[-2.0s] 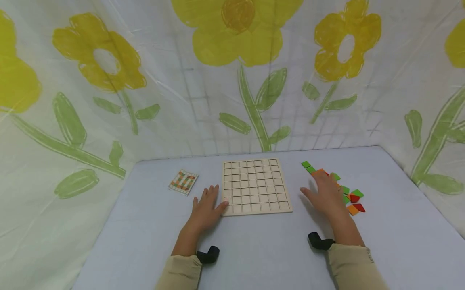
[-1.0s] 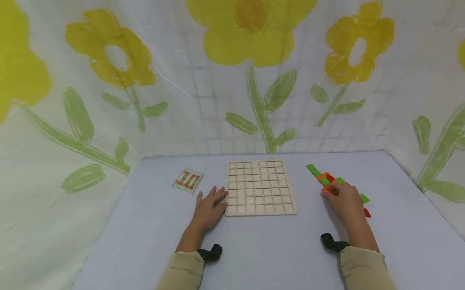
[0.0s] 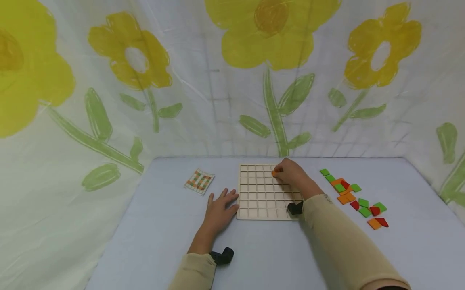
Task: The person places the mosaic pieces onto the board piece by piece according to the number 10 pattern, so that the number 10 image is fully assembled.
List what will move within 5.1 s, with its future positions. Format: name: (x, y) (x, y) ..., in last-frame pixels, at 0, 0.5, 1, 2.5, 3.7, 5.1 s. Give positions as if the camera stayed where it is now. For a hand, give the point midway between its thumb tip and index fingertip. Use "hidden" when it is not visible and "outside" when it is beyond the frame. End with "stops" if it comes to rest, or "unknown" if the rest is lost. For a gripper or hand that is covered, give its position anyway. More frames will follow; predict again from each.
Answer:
red quarter-circle tile: (345, 184) (345, 184) (345, 184) (354, 183) (289, 179) (285, 180)
right hand: (272, 174) (278, 170) (329, 168) (350, 183) (282, 183) (282, 182)

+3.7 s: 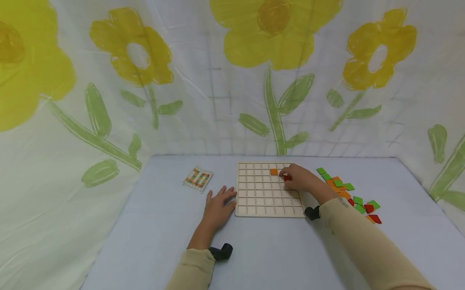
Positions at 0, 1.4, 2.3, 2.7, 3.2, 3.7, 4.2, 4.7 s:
green square tile: (321, 171) (321, 171) (321, 171) (319, 172) (316, 173) (286, 177) stops
right hand: (280, 181) (280, 180) (281, 171) (312, 166) (316, 175) (284, 177) (281, 179) (313, 171)

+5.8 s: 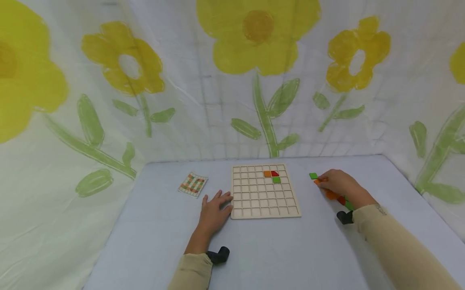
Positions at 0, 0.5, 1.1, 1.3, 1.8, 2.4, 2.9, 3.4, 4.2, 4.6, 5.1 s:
orange square tile: (318, 182) (311, 181) (304, 180) (298, 176) (278, 184) stops
green square tile: (313, 176) (313, 176) (313, 176) (313, 176) (313, 176) (313, 176) (313, 176) (311, 179) (281, 189) stops
right hand: (316, 184) (306, 184) (302, 182) (295, 180) (275, 185) (283, 177) (306, 175) (303, 180) (275, 192) (277, 191) (323, 189)

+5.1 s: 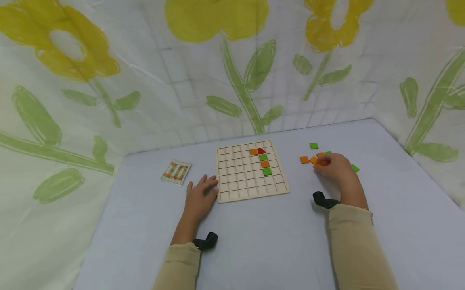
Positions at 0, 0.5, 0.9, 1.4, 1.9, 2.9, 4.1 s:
red quarter-circle tile: (329, 169) (328, 167) (311, 169) (308, 169) (279, 169) (268, 179) (269, 179)
orange square tile: (319, 167) (320, 167) (301, 167) stops
right hand: (312, 164) (322, 168) (310, 169) (304, 175) (274, 172) (266, 179) (295, 168)

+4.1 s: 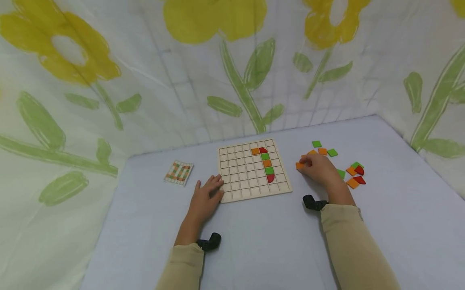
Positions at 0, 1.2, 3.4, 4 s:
orange square tile: (300, 166) (263, 180) stops
red quarter-circle tile: (359, 170) (359, 170) hidden (307, 156)
right hand: (297, 167) (266, 175) (343, 159) (297, 155)

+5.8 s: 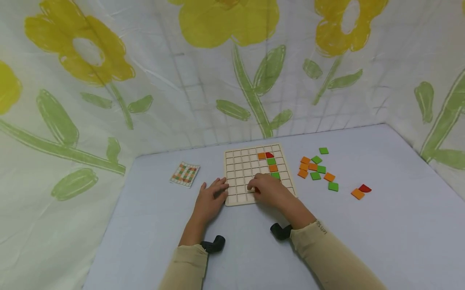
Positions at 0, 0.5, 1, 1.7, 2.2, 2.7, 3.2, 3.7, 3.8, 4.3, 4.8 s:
green square tile: (321, 169) (321, 169) (321, 169) hidden hidden (314, 173) (307, 173) (303, 170) (303, 170) (260, 183) (256, 178)
right hand: (249, 192) (254, 187) (265, 178) (298, 173) (316, 163) (307, 170) (301, 171) (302, 171) (302, 172) (258, 182) (254, 178)

